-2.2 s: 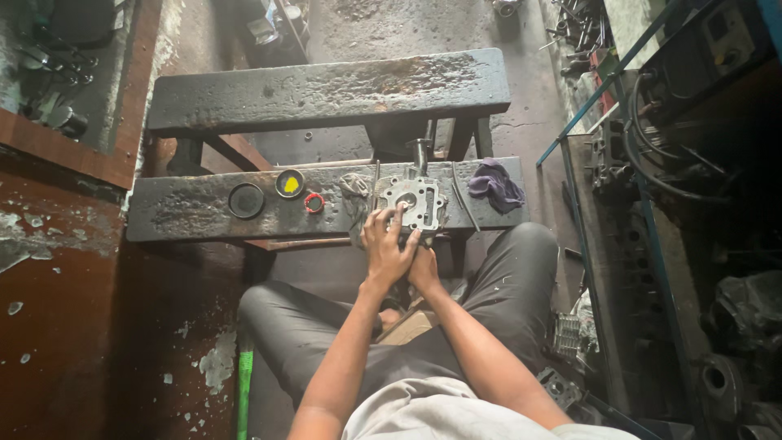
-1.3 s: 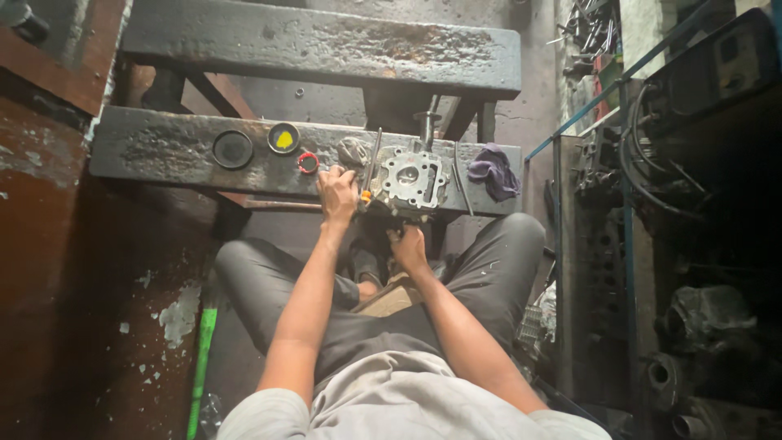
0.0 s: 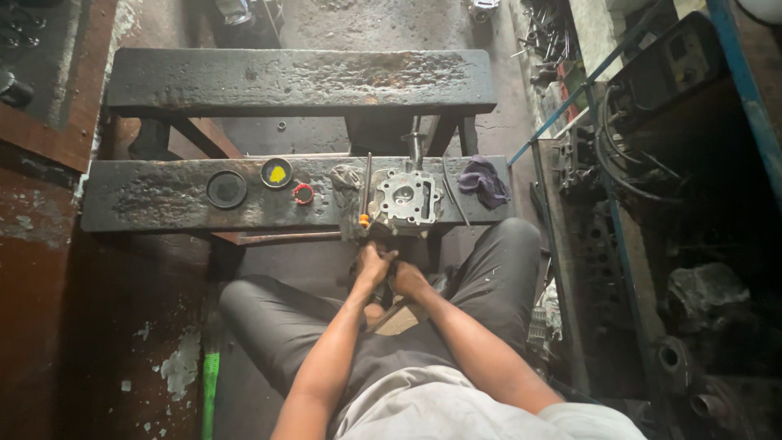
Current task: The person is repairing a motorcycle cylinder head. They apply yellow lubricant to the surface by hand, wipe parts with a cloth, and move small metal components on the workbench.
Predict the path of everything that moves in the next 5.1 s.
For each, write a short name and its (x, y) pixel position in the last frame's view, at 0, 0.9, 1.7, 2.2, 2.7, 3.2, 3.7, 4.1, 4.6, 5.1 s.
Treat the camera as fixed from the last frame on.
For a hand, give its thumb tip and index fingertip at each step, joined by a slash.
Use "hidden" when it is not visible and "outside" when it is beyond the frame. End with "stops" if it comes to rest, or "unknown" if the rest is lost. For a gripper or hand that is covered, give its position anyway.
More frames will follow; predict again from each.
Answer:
right hand: (391, 278)/(394, 272) (537, 232)/(555, 224) (494, 264)/(504, 238) (527, 121)/(549, 86) (494, 306)/(488, 305) (523, 234)/(529, 223) (518, 221)/(525, 224) (426, 258)/(433, 263) (412, 268)/(413, 268) (404, 265)/(410, 261)

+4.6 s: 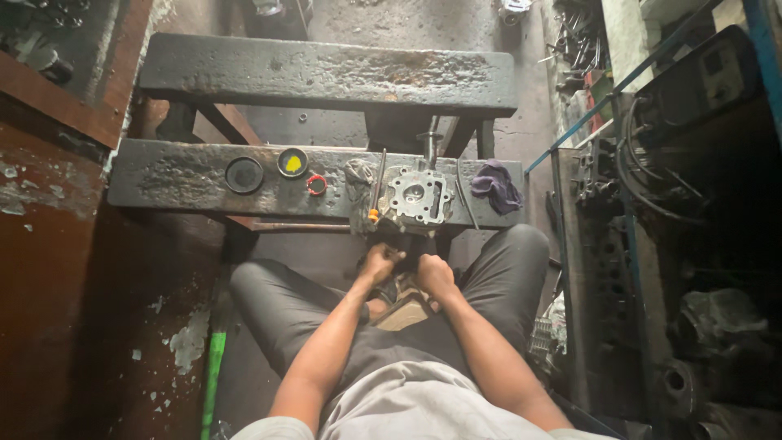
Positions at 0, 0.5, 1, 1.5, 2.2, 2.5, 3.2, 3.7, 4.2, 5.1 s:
right hand: (422, 266)/(424, 266) (416, 262)/(421, 260) (411, 259)/(420, 259) (410, 256)/(418, 255) (410, 252)/(418, 248) stops

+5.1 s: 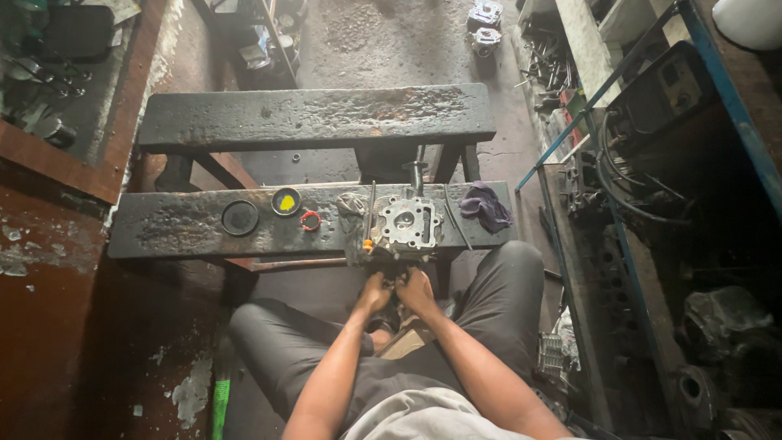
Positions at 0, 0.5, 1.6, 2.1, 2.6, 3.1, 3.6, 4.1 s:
brownish cylinder head with intake pipe: hidden hidden hidden (276, 94) (276, 94) (276, 94) (276, 94) (324, 45)
left hand: (393, 283)/(388, 276) (393, 285)/(389, 280) (397, 292)/(393, 286) (391, 293)/(391, 283) (393, 298)/(389, 285) (389, 307)/(388, 299) (329, 173)/(319, 153) (314, 107)/(313, 84)

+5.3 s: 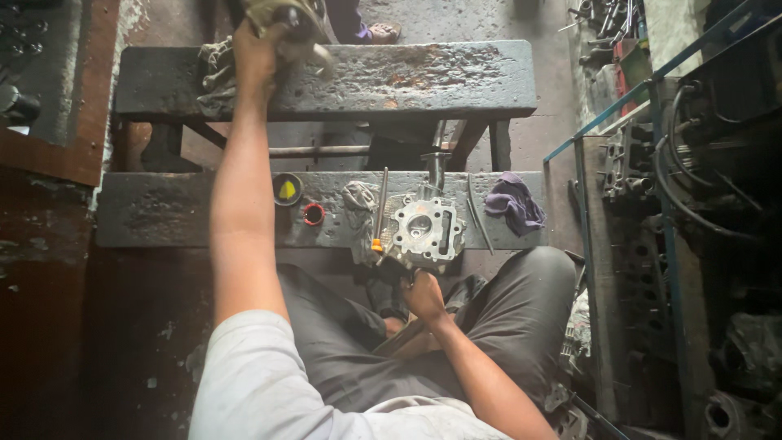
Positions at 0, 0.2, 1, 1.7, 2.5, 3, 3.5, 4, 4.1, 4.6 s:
brownish cylinder head with intake pipe: (286, 22) (266, 23) (263, 69) (270, 66) (295, 39) (300, 68) stops
left hand: (282, 27)/(275, 13) (266, 45)/(269, 29) (285, 97)/(285, 71) (281, 99)/(277, 71) (296, 64)/(286, 33) (321, 103)/(291, 60) (389, 298)/(386, 288) (413, 284)/(405, 274) stops
right hand: (403, 278)/(413, 282) (402, 278)/(411, 281) (402, 283)/(414, 284) (402, 284)/(413, 285) (404, 282)/(412, 282) (410, 284)/(412, 275) (410, 288)/(412, 284) (414, 295)/(416, 290) stops

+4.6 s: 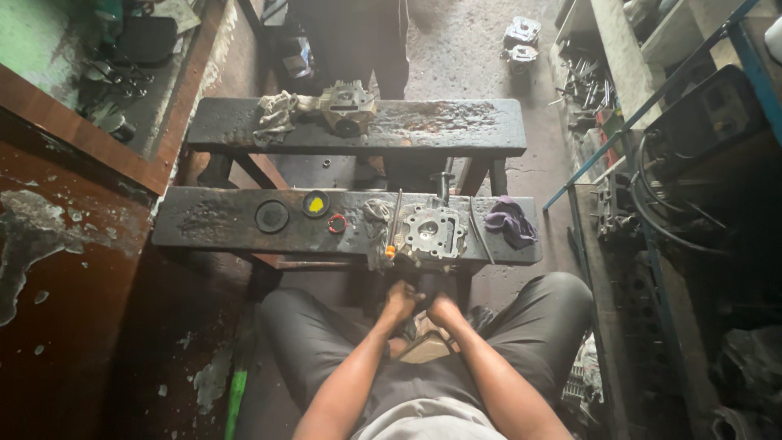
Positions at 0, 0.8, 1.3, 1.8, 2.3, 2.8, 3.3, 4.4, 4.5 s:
folded pink and yellow banknote: hidden hidden hidden hidden hidden hidden (350, 154) (460, 194) (465, 198)
right hand: (428, 307)/(435, 299) (429, 307)/(432, 298) (427, 306)/(434, 299) (417, 305)/(428, 307) (431, 334)/(434, 329) (421, 321)/(428, 323) (407, 343)/(396, 334) (459, 205)/(465, 181) (465, 206)/(471, 188)

